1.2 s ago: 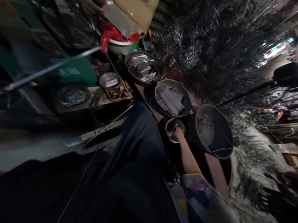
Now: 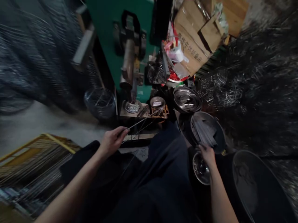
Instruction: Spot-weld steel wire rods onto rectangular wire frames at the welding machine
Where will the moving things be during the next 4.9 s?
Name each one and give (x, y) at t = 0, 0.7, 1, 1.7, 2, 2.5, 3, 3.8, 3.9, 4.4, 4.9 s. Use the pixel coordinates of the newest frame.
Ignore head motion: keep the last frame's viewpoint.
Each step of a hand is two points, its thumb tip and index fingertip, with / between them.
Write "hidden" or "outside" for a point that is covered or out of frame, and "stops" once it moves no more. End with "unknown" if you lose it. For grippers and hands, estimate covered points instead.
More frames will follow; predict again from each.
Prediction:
rectangular wire frame with crossbar: (140, 126) (136, 120) (126, 122) (122, 116) (121, 113) (120, 112) (127, 107) (128, 105) (128, 105) (125, 106) (93, 138)
left hand: (129, 132)/(130, 133) (123, 130)/(125, 131) (113, 136)/(116, 134) (109, 133)/(112, 131) (109, 130)/(113, 127) (108, 126)/(112, 124) (112, 124)/(116, 121) (113, 117)/(117, 116) (112, 116)/(117, 117) (111, 116)/(115, 118) (83, 137)/(88, 138)
right hand: (199, 145)/(197, 144) (141, 121)/(142, 124) (133, 117)/(132, 121) (129, 112)/(130, 116) (129, 109)/(130, 113) (128, 107)/(130, 110) (132, 106)/(135, 110) (133, 103)/(137, 108) (133, 103)/(137, 108) (133, 104)/(137, 111) outside

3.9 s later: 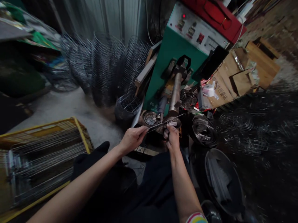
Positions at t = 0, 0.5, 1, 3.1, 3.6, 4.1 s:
rectangular wire frame with crossbar: (162, 125) (161, 125) (125, 146) hidden hidden hidden
left hand: (147, 131)/(149, 132) (147, 131)/(148, 133) (120, 143)/(120, 144) unknown
right hand: (167, 125)/(168, 129) (169, 126)/(168, 133) outside unknown

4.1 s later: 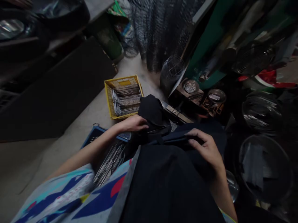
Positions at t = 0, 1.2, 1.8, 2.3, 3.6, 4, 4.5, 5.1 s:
rectangular wire frame: hidden hidden hidden (176, 124) (188, 123) (189, 122) (190, 121) (192, 115)
straight steel wire rod: hidden hidden hidden (247, 144) (209, 126) (195, 116) (193, 118) (197, 113)
right hand: (190, 139)/(187, 137) (244, 170)/(248, 171) (250, 169)/(252, 168) (245, 164)/(248, 151) (192, 144)/(196, 131) (182, 146)/(185, 131) (181, 149)/(184, 132) (185, 146)/(186, 128)

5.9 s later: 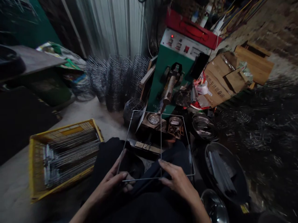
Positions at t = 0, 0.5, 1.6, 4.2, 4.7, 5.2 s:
rectangular wire frame: (157, 145) (159, 132) (159, 100) (158, 134) (164, 130) (155, 124)
straight steel wire rod: (161, 142) (161, 132) (161, 100) hidden hidden hidden
left hand: (129, 171)/(124, 154) (134, 156)/(129, 140) (140, 110)/(137, 102) (148, 134)/(145, 136) (155, 130)/(151, 133) (146, 125)/(144, 129)
right hand: (162, 182)/(157, 162) (159, 161)/(159, 147) (165, 115)/(166, 108) (209, 203)/(207, 203) (197, 152)/(194, 152) (186, 155)/(185, 159)

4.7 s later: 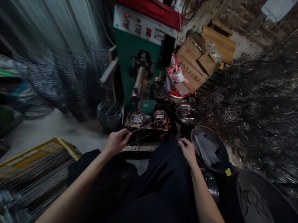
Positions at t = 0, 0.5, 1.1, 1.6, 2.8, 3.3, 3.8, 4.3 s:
rectangular wire frame: (142, 130) (130, 126) (131, 124) (131, 120) (128, 121) (127, 120) (127, 121) (135, 115)
left hand: (131, 134)/(129, 137) (118, 131)/(117, 135) (118, 133)/(119, 136) (119, 131)/(120, 134) (117, 131)/(118, 135) (117, 130)/(118, 133) (118, 129)/(117, 133) (122, 121)/(121, 126)
right hand: (181, 142)/(179, 142) (170, 148)/(171, 151) (136, 120)/(137, 125) (135, 116)/(137, 122) (134, 116)/(137, 121) (133, 115)/(137, 120) (134, 115)/(137, 121) (139, 112)/(141, 117)

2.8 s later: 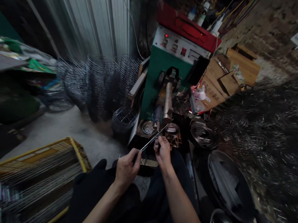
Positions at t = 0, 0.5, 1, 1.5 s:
rectangular wire frame: (152, 140) (151, 139) (151, 140) (159, 133)
left hand: (141, 152)/(140, 156) (141, 150)/(141, 154) (141, 149)/(140, 153) (146, 139)/(143, 144)
right hand: (159, 136)/(159, 140) (159, 134)/(159, 139) (159, 134)/(159, 140) (164, 131)/(163, 136)

